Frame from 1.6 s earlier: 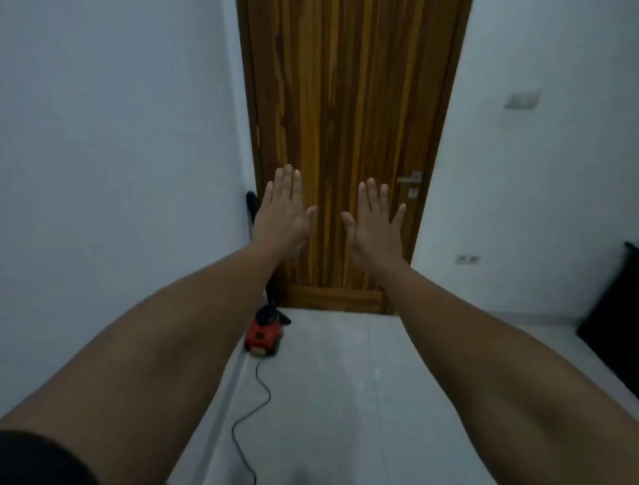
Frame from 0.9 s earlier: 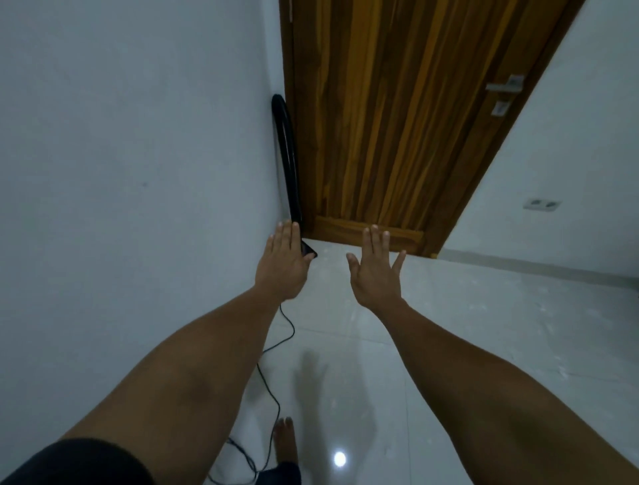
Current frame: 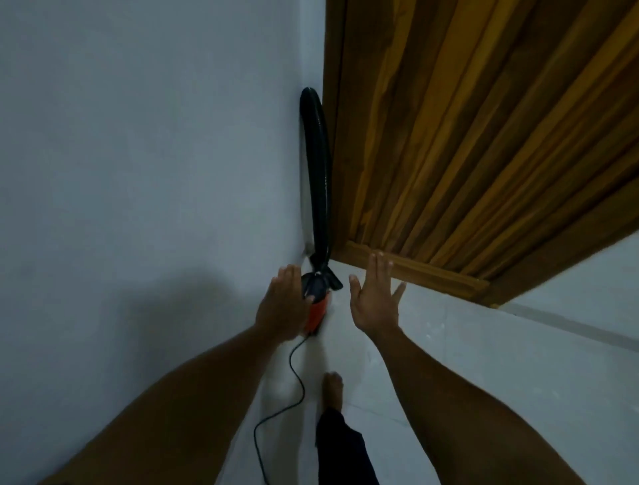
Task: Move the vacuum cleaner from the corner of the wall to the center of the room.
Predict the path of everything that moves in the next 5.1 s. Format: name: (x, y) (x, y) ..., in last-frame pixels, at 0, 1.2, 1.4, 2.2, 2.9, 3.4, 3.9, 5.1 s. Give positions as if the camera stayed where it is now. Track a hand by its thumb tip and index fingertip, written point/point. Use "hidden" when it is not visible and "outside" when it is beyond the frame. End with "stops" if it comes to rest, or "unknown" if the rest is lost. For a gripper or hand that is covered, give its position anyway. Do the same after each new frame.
red and black vacuum cleaner canister: (315, 303) (308, 294) (308, 295) (305, 309) (257, 452) outside outside outside
black vacuum wand with hose and floor nozzle: (318, 185) (319, 228) (318, 226) (323, 211) (313, 260) outside outside outside
left hand: (310, 291)/(296, 264) (312, 278)/(306, 278) (312, 278)/(305, 277) (313, 287)/(306, 290) (269, 415)/(263, 401) outside outside outside
right hand: (355, 274)/(374, 255) (310, 232)/(319, 229) (309, 231)/(321, 227) (311, 225)/(316, 226) (278, 312)/(297, 300) outside outside outside

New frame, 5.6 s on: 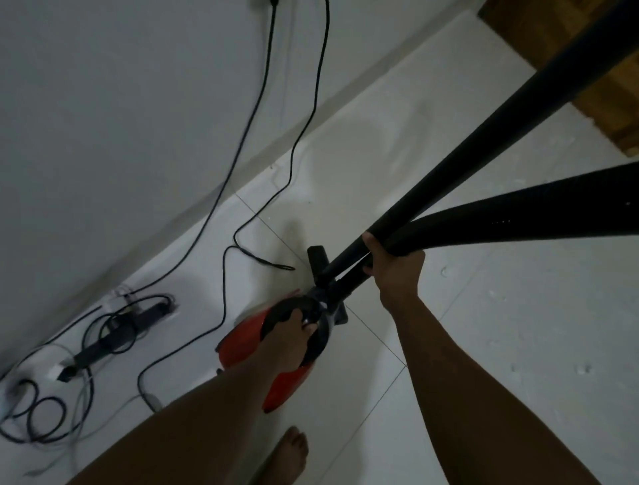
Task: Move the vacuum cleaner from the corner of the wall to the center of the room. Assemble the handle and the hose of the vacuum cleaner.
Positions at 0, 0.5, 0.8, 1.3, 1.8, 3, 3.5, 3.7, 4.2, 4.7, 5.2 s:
red and black vacuum cleaner canister: (280, 345) (281, 327) (276, 335) stops
black vacuum wand with hose and floor nozzle: (404, 212) (390, 217) (376, 223) (374, 228) (378, 226) (493, 115) (587, 28) hidden hidden hidden (298, 438)
left hand: (306, 334)/(306, 316) (312, 310)/(297, 296) (285, 355)/(288, 318) (264, 351)/(283, 319) (258, 351)/(283, 316) (471, 159)/(470, 123) outside unknown
right hand: (363, 237)/(378, 240) (347, 235)/(368, 233) (342, 236)/(364, 235) (351, 238)/(364, 236) (351, 239)/(368, 238) unknown

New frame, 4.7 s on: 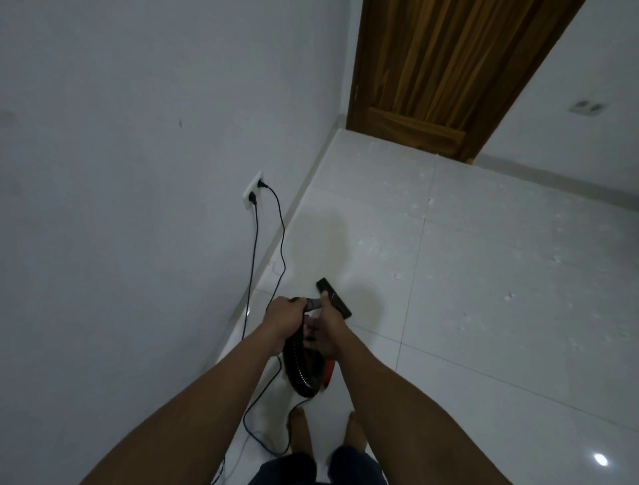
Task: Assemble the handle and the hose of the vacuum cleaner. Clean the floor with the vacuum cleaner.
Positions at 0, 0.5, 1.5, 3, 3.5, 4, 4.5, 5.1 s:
black vacuum wand with hose and floor nozzle: (312, 304) (317, 300) (331, 292) (381, 208) (379, 177) (375, 145) (378, 119) (380, 112)
left hand: (307, 300)/(309, 311) (303, 312)/(305, 321) (320, 344)/(314, 333) (393, 234)/(388, 232) (386, 196)/(380, 196) (381, 160)/(378, 161) (380, 135)/(376, 138) (381, 131)/(378, 133)
right hand: (321, 290)/(300, 316) (298, 311)/(298, 318) (308, 322)/(325, 313) (372, 238)/(378, 229) (372, 203)/(379, 197) (369, 172)/(375, 167) (372, 141)/(378, 139) (375, 134)/(381, 131)

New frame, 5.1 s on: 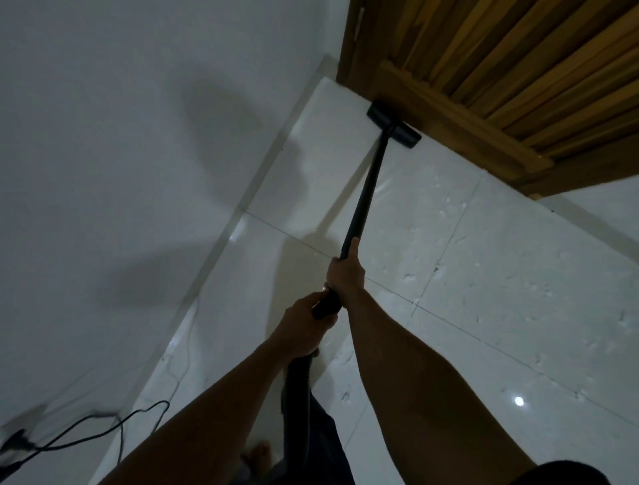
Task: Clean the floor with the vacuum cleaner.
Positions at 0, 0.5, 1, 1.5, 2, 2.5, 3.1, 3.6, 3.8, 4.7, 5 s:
red and black vacuum cleaner canister: (212, 474) (212, 474) (212, 474) (212, 474) (212, 474) (212, 474) (212, 474) outside outside stops
black vacuum wand with hose and floor nozzle: (363, 205) (323, 183) (317, 200) (320, 312) outside outside outside outside outside outside outside
left hand: (335, 311)/(333, 292) (310, 277)/(310, 262) (294, 302)/(293, 284) (273, 442)/(278, 406) outside outside outside outside outside outside outside
right hand: (338, 259)/(359, 238) (306, 230)/(327, 206) (300, 238)/(319, 226) (293, 346)/(322, 325) outside outside outside outside outside outside outside

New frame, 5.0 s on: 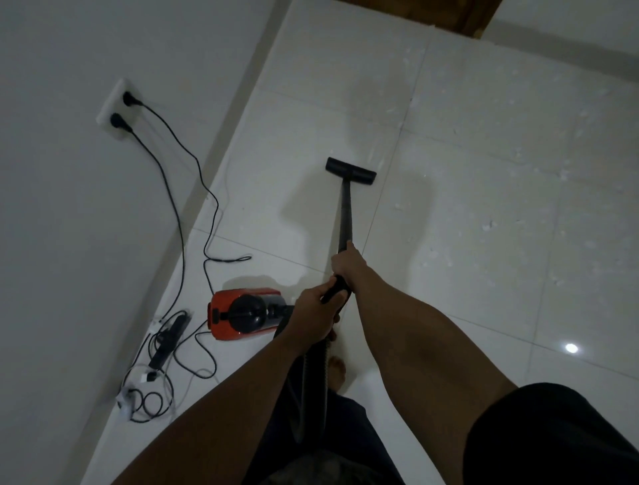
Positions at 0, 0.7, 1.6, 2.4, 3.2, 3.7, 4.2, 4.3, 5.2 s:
black vacuum wand with hose and floor nozzle: (345, 220) (341, 120) outside outside outside outside outside outside (381, 73)
left hand: (342, 290)/(348, 291) (334, 162)/(338, 164) (372, 20)/(373, 21) (379, 2)/(379, 6) outside outside (374, 6)/(375, 4) (374, 9)/(376, 2) (364, 147)/(362, 138)
right hand: (338, 261)/(351, 239) (334, 166)/(345, 157) (370, 34)/(381, 27) (378, 13)/(390, 6) (368, 3)/outside (375, 2)/outside (368, 18)/(381, 12) (367, 22)/(380, 14) (363, 129)/(384, 111)

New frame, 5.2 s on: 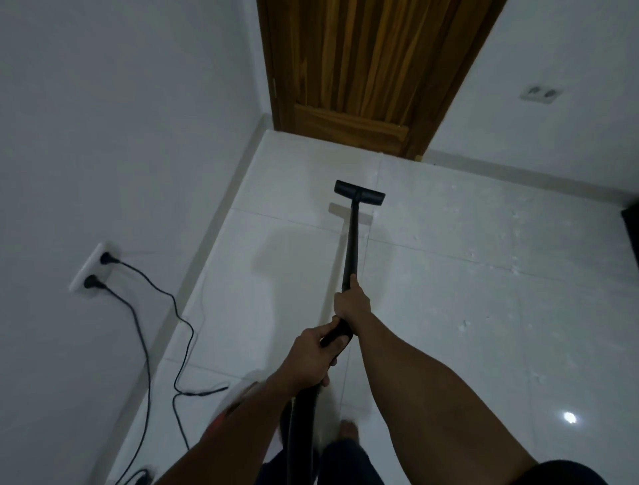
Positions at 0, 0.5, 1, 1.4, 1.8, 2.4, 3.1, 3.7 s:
red and black vacuum cleaner canister: (228, 412) (228, 412) outside outside (238, 443) stops
black vacuum wand with hose and floor nozzle: (351, 252) (383, 393) outside outside outside outside (402, 374) (396, 269)
left hand: (346, 335)/(341, 316) outside outside outside outside outside (420, 466)/(417, 464) (406, 319)/(403, 323)
right hand: (340, 294)/(357, 273) (362, 425)/(384, 398) outside outside outside outside (388, 402)/(395, 388) (385, 301)/(391, 292)

